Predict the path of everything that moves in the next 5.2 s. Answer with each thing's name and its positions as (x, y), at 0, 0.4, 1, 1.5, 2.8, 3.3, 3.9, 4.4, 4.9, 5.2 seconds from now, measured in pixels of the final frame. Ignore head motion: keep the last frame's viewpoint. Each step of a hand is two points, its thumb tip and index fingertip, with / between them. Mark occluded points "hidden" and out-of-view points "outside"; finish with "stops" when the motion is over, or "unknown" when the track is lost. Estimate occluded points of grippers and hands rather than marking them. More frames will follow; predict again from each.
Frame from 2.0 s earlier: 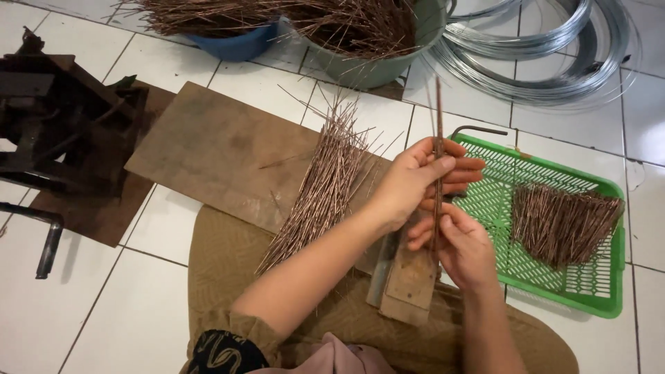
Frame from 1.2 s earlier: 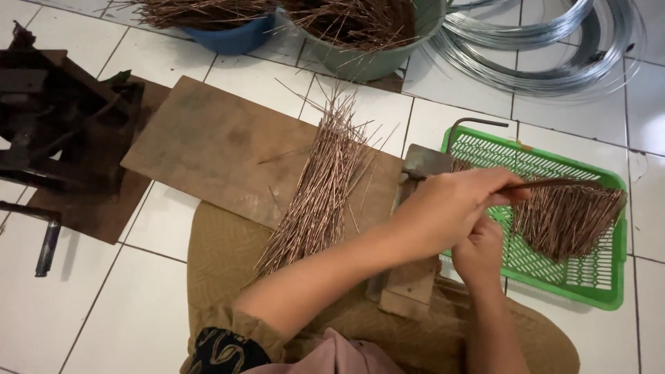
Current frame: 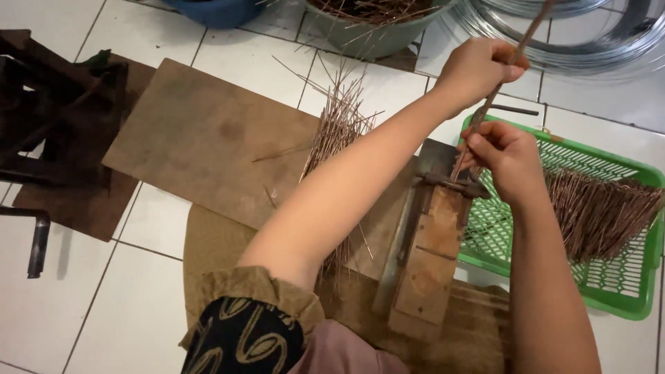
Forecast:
small bundle of copper wires: (499, 86) (468, 128) (459, 165) (460, 167) (459, 170) (468, 161) (439, 242) (436, 243) (441, 236) (439, 234)
bent metal lever of the wire cutter: (490, 107) (490, 107) (490, 107) (490, 107) (480, 109) (533, 62) (520, 277) (510, 273) (564, 68) (483, 114)
left hand: (521, 72)/(526, 69) (484, 104)/(486, 99) (472, 144)/(470, 139) (477, 153)/(472, 151) (453, 216)/(403, 163) (450, 214)/(408, 164) (451, 210)/(405, 166) (454, 214)/(409, 169) (457, 213)/(412, 163) (456, 214)/(414, 158)
right hand: (471, 137)/(466, 141) (466, 151)/(465, 153) (472, 113)/(471, 112) (476, 116)/(475, 115) (490, 118)/(517, 100) (524, 70)/(587, 30) outside (459, 372)/(463, 340) outside (496, 120)/(495, 108)

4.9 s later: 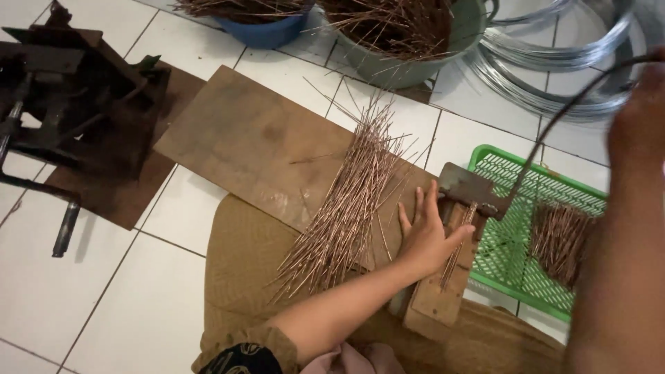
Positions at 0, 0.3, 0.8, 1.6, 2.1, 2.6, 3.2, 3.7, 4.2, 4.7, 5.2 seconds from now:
small bundle of copper wires: (457, 247) (456, 245) (467, 235) (472, 211) (518, 206) hidden hidden hidden hidden hidden hidden
small bundle of copper wires: hidden hidden hidden hidden hidden hidden hidden (340, 175) (398, 104) (489, 168) (453, 180)
bent metal lever of the wire cutter: (561, 112) (487, 147) (496, 143) stops
left hand: (473, 226)/(431, 182) (472, 228)/(434, 178) (480, 230)/(475, 193) (458, 229)/(449, 183) (449, 225)/(445, 183) (376, 190)/(360, 186) (356, 197)/(346, 194) (343, 188)/(352, 190) (415, 120)/(432, 111) (494, 180)/(505, 179) (475, 182)/(478, 167)
right hand: (660, 66)/(649, 47) (499, 153)/(498, 142) (456, 273)/(468, 259) (481, 239)/(473, 237) (508, 214)/(505, 216) (474, 228)/(474, 234) (480, 223)/(475, 224) (477, 224)/(472, 222) (527, 212)/(520, 207) (524, 222)/(509, 213) (472, 235)/(462, 221)

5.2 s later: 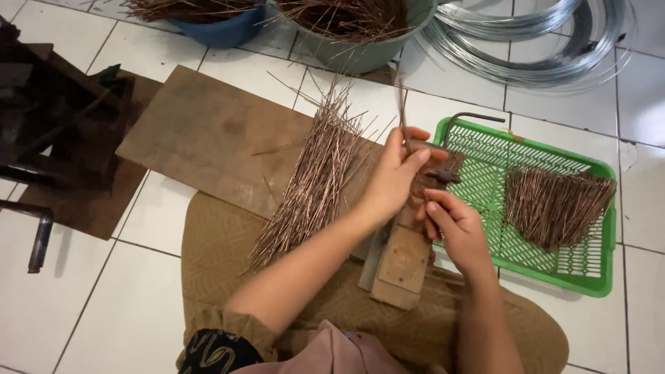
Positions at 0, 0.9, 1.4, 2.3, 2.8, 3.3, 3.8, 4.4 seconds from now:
small bundle of copper wires: (407, 151) (453, 156) (461, 171) (498, 131) (471, 88) (442, 147) (434, 160) (433, 162)
left hand: (425, 149)/(426, 135) (461, 173)/(479, 164) (470, 186)/(486, 184) (489, 159)/(496, 147) (478, 94)/(481, 95) (453, 141)/(446, 134) (446, 154)/(441, 150) (443, 156)/(439, 155)
right hand: (432, 204)/(423, 192) (433, 209)/(427, 204) (445, 228)/(428, 234) (453, 176)/(455, 176) (444, 134)/(442, 135) (466, 114)/(459, 120) (445, 122)/(446, 121) (439, 126)/(442, 122)

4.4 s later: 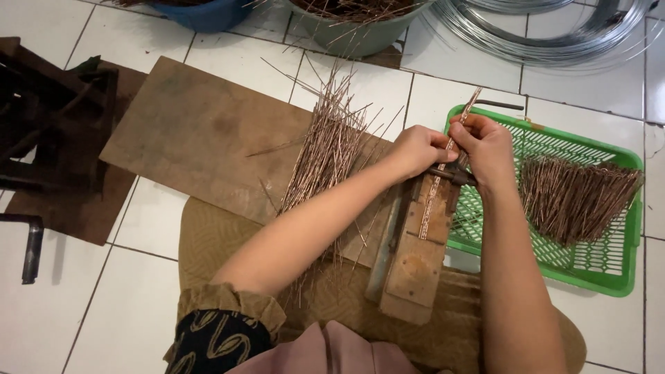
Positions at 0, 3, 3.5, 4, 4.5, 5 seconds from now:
small bundle of copper wires: (443, 163) (431, 219) (431, 214) (442, 215) (459, 216) (454, 160)
bent metal lever of the wire cutter: (475, 102) (550, 154) (479, 114) (474, 109) stops
left hand: (454, 156)/(449, 154) (446, 200)/(404, 157) (442, 197)/(417, 151) (458, 207)/(441, 153) (455, 208)/(451, 166) (443, 221)/(427, 157)
right hand: (451, 123)/(454, 118) (612, 269)/(616, 248) (486, 103)/(499, 99) (450, 242)/(459, 224) (463, 252)/(458, 247) (448, 183)/(449, 180)

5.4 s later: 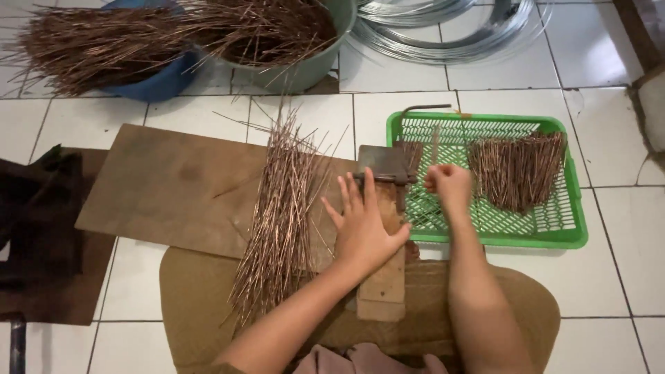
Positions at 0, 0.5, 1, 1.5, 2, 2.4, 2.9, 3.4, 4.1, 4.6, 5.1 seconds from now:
small bundle of copper wires: hidden hidden hidden hidden hidden (309, 228) (319, 226) (317, 198) (355, 163) (327, 159) (344, 165)
left hand: (411, 231)/(368, 168) (340, 213)/(334, 179) (242, 192)/(250, 189) (274, 218)/(269, 209) (277, 230)/(269, 210) (275, 231)/(270, 209) (292, 238)/(297, 227) (314, 191)/(324, 184) (351, 146)/(351, 134) (331, 159)/(326, 138) (350, 170)/(354, 149)
right hand: (429, 168)/(430, 170) (413, 180)/(413, 188) (436, 160)/(429, 160) (292, 249)/(319, 238) (296, 243)/(309, 225) (306, 233)/(310, 225) (316, 247)/(319, 243) (345, 235)/(334, 223) (387, 196)/(379, 188) (385, 210)/(373, 200) (378, 217)/(369, 206)

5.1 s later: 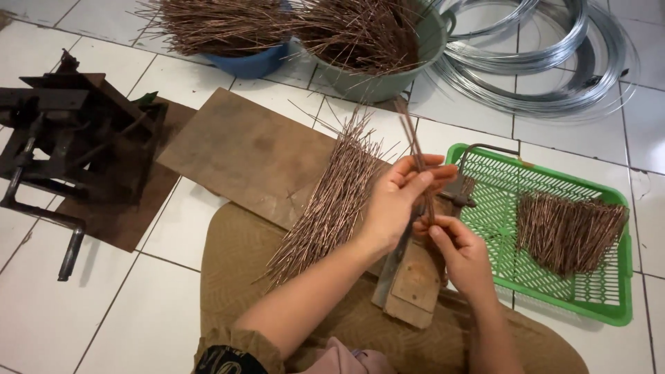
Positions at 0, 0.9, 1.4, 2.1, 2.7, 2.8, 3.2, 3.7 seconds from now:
small bundle of copper wires: (420, 171) (479, 192) (523, 198) (490, 119) (455, 177) (454, 179) (452, 181) (456, 176)
left hand: (431, 175)/(440, 157) (491, 224)/(506, 188) (502, 204)/(510, 198) (498, 119)/(500, 120) (464, 172)/(453, 169) (463, 174)/(453, 172) (461, 174)/(457, 175) (462, 201)/(433, 157)
right hand: (434, 229)/(426, 217) (442, 241)/(444, 243) (463, 220)/(465, 224) (463, 154)/(460, 161) (467, 150)/(460, 160) (461, 150)/(456, 151) stops

